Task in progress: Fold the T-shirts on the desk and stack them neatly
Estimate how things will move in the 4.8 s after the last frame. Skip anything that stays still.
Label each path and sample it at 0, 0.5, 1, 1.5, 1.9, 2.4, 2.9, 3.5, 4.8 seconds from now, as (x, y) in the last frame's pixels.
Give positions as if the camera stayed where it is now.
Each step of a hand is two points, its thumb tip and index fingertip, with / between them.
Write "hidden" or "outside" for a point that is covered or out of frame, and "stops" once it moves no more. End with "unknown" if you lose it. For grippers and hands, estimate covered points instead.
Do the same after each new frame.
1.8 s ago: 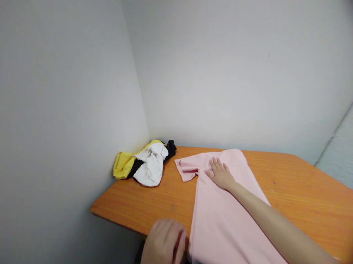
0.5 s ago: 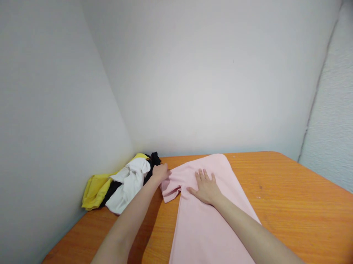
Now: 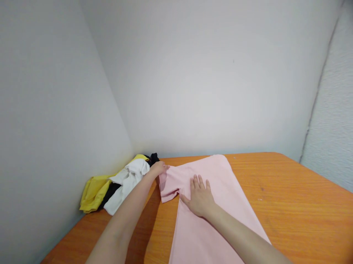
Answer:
pink T-shirt: (211, 209) (218, 212) (220, 216) (218, 233) (218, 233) (218, 233) (218, 233) (215, 246) (214, 245)
left hand: (169, 167)/(165, 168) (201, 157)/(202, 160) (199, 180)/(198, 170) (189, 174)/(191, 167) (189, 194)/(193, 184) (204, 244)/(205, 215) outside/(224, 248) unknown
right hand: (181, 194)/(192, 179) (172, 212)/(189, 195) (162, 228)/(178, 201) outside/(188, 243) (222, 206)/(221, 187) (226, 233)/(222, 203) (228, 234)/(224, 204) (228, 233)/(224, 204) outside

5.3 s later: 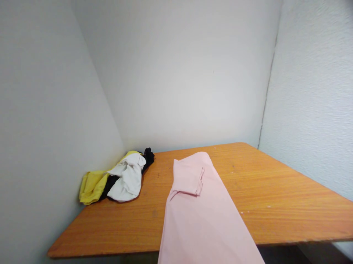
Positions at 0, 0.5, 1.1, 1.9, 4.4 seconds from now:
pink T-shirt: (202, 198) (201, 188) (200, 194) (200, 190) (277, 184)
white T-shirt: (127, 177) (127, 177) (127, 177) (127, 177) (166, 199)

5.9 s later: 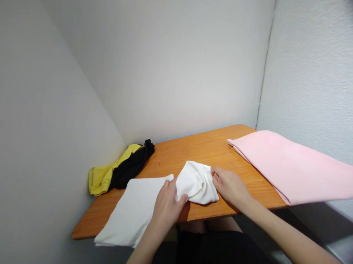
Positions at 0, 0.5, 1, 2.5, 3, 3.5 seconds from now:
white T-shirt: (160, 199) (172, 209) (181, 199) (187, 189) (195, 176) (201, 184)
left hand: (184, 196)/(178, 180) (193, 166)/(192, 172) (190, 152)/(189, 158) (95, 136)/(95, 137) (173, 157)/(170, 153) (174, 159)/(171, 154)
right hand: (215, 176)/(213, 175) (209, 190)/(204, 190) (248, 186)/(238, 186) unknown

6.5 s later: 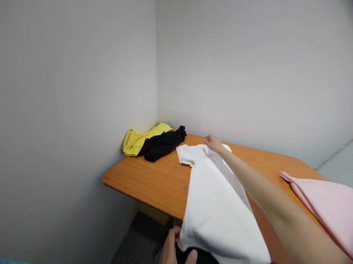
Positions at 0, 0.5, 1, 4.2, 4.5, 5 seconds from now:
white T-shirt: (215, 202) (224, 199) (240, 201) (242, 202) (238, 196) (232, 192)
right hand: (200, 139)/(201, 138) (222, 157)/(220, 152) (229, 166)/(228, 156) unknown

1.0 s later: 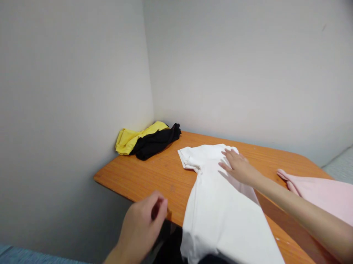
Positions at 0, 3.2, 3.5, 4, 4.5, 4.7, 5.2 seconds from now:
white T-shirt: (221, 202) (234, 202) (230, 195) (223, 191) (231, 196) (227, 205) (227, 205)
left hand: (167, 202)/(166, 210) (199, 147)/(192, 141) (191, 149)/(186, 147) (199, 137)/(196, 138) (216, 166)/(217, 160) (212, 172)/(216, 165) (208, 166)/(213, 157)

